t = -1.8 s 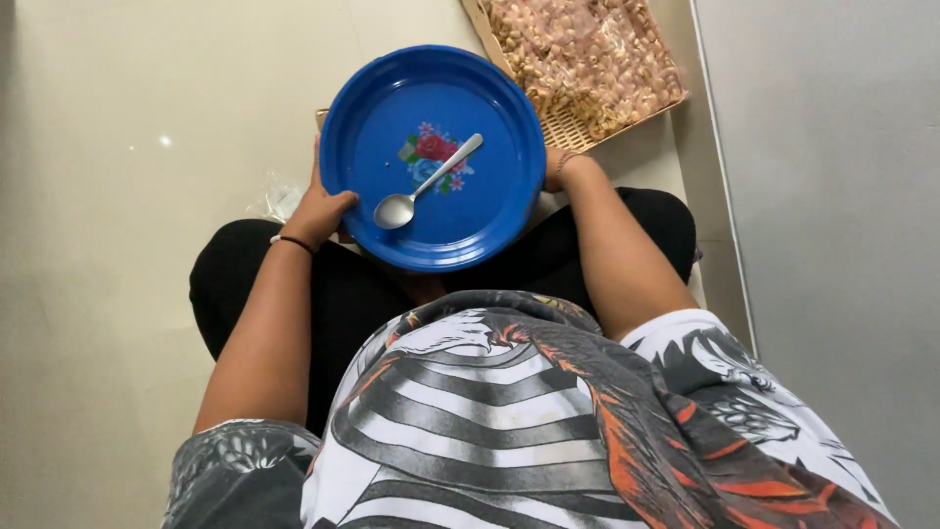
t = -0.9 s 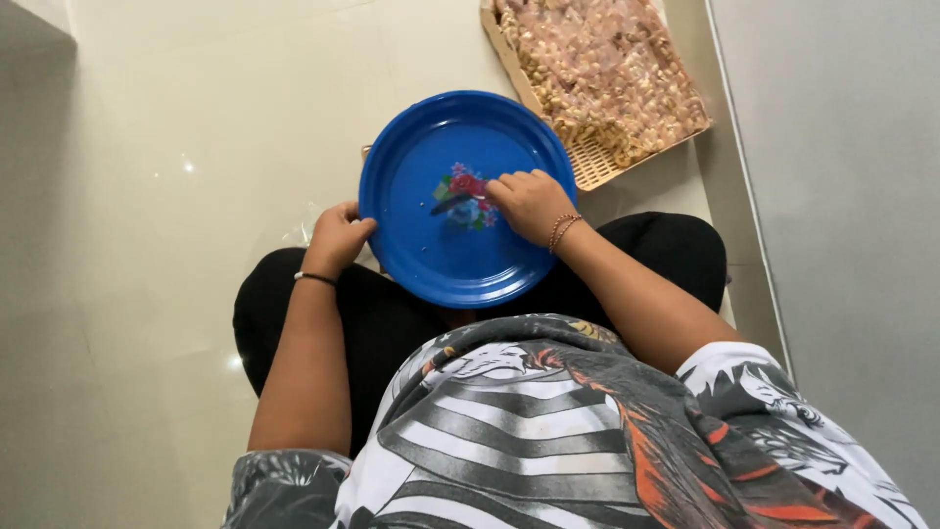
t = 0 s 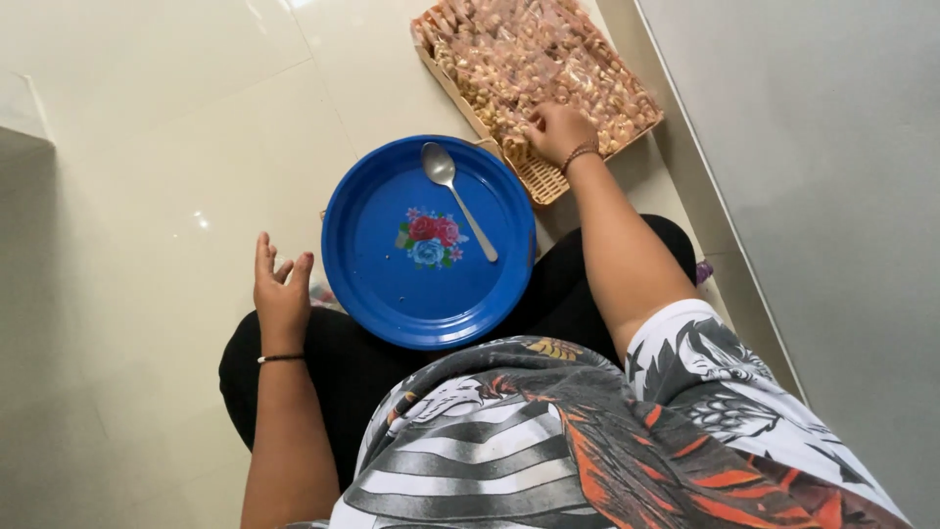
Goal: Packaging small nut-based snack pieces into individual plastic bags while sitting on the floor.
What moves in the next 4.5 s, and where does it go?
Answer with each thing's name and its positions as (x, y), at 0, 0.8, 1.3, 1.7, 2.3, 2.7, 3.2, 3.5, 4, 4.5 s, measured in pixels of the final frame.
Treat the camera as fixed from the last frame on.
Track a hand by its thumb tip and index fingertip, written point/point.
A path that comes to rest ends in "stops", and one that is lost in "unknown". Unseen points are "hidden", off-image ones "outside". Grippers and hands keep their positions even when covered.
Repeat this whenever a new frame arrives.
metal spoon: (457, 197) (457, 197) (457, 197) (457, 197) (443, 207) (442, 188) (510, 192) (544, 194) (502, 213) (502, 213)
small bag of nuts: (529, 132) (413, 206) (393, 224) (397, 233) (366, 229) (361, 221) (370, 228) (373, 230) (380, 232) (368, 234)
left hand: (309, 254)/(261, 234) (422, 222)/(416, 210) (408, 230)/(384, 210) (404, 233)/(395, 223) (365, 226)/(359, 222) (359, 216)/(355, 213) (365, 228)/(359, 221) (367, 231)/(361, 221) (383, 231)/(374, 217) (361, 234)/(355, 221)
right hand: (531, 130)/(535, 125) (426, 212)/(417, 185) (397, 233)/(401, 225) (411, 237)/(415, 232) (459, 234)/(480, 229) (473, 205)/(475, 205) (583, 185)/(584, 185) (565, 208)/(572, 201) (400, 227)/(405, 238) (420, 212)/(417, 192)

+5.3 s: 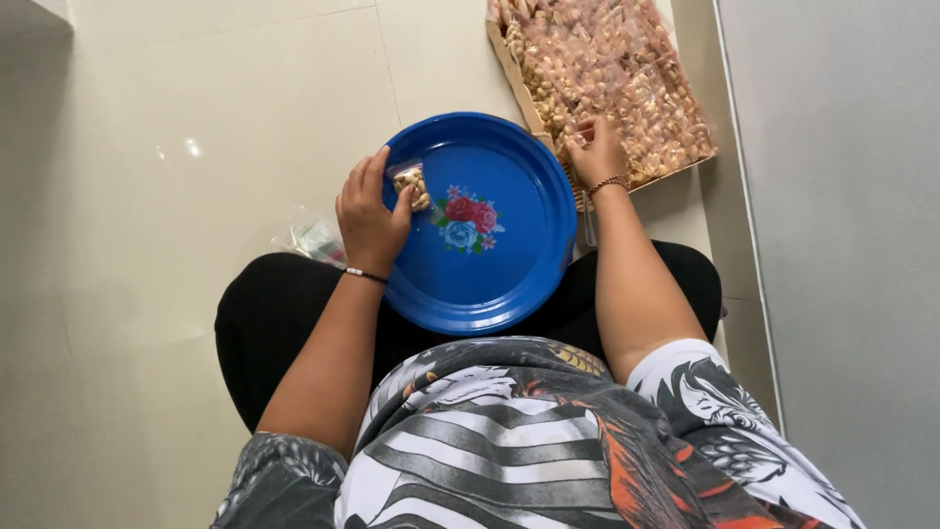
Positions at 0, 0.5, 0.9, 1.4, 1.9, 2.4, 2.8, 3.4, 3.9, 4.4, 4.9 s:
small bag of nuts: (577, 141) (549, 162) (468, 192) (453, 191) (457, 204) (480, 179) (440, 169) (431, 166) stops
small bag of nuts: hidden hidden hidden hidden hidden hidden hidden (620, 155) (563, 161) (447, 192) (447, 200)
left hand: (411, 191)/(387, 148) (463, 208)/(439, 170) (462, 206)/(461, 194) (453, 203)/(444, 182) (453, 203)/(452, 199) (384, 167)/(370, 149) (457, 230)/(450, 189) (456, 236)/(453, 193) (474, 227)/(469, 196) (456, 203)/(456, 192) (442, 203)/(441, 198)
right hand: (569, 145)/(580, 129) (574, 143)/(574, 115) (484, 197)/(478, 179) (462, 212)/(454, 193) (460, 218)/(469, 218) (483, 188)/(500, 171) (548, 120)/(552, 118) (631, 144)/(636, 145) (579, 146)/(579, 142) (466, 182)/(462, 174) (461, 209)/(460, 207)

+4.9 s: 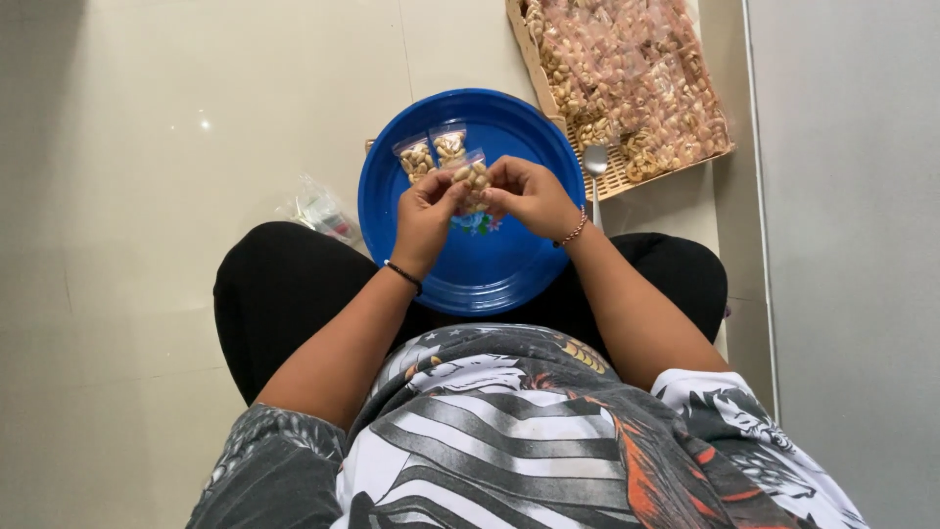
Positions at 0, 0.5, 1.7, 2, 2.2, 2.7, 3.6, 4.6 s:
small bag of nuts: (472, 181) (504, 153) (480, 178) (480, 195) (481, 197) (500, 143) (480, 137) (480, 137)
small bag of nuts: hidden hidden hidden hidden hidden hidden (620, 133) (492, 183)
left hand: (467, 184)/(466, 179) (474, 210)/(464, 170) (475, 193)/(459, 160) (467, 191)/(467, 166) (465, 198)/(469, 171) (477, 213)/(462, 158) (479, 222)/(469, 156) (486, 191)/(487, 188)
right hand: (484, 192)/(484, 189) (516, 158)/(519, 155) (506, 173)/(504, 161) (502, 185)/(496, 169) (486, 211)/(490, 177) (502, 181)/(510, 160) (608, 139)/(618, 142) (488, 205)/(495, 186)

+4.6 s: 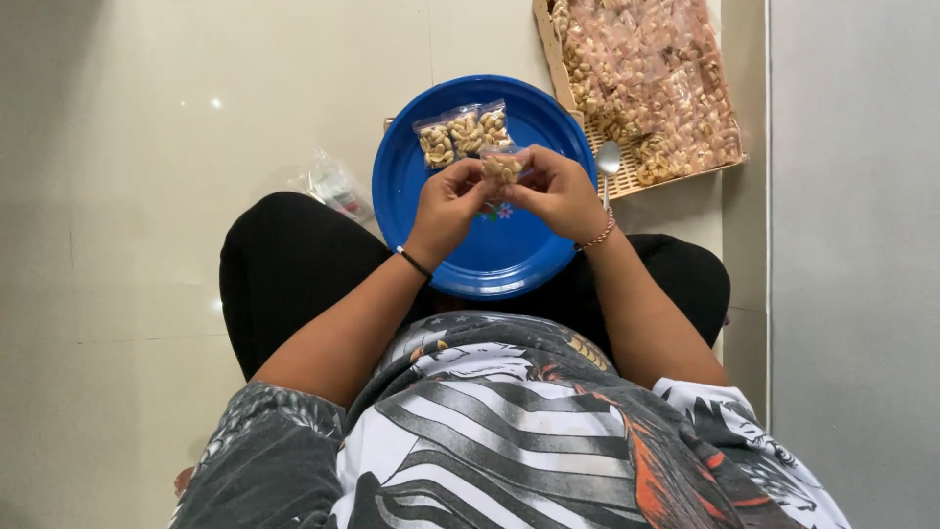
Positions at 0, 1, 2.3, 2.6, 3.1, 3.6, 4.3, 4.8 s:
small bag of nuts: (502, 170) (542, 135) (515, 116) stops
small bag of nuts: hidden hidden (656, 128) (657, 129) (617, 114) (494, 169) (480, 178) (567, 95)
left hand: (496, 178)/(497, 175) (497, 202)/(495, 147) (507, 218)/(498, 152) (508, 215)/(498, 149) (513, 199)/(496, 134) (491, 182)/(486, 180) (481, 184)/(478, 176) (475, 194)/(468, 135)
right hand: (497, 192)/(506, 173) (551, 136)/(566, 136) (653, 132)/(654, 130) (660, 135)/(655, 134) (647, 97)/(642, 99) (496, 186)/(500, 171) (494, 184)/(490, 180) (569, 103)/(586, 109)

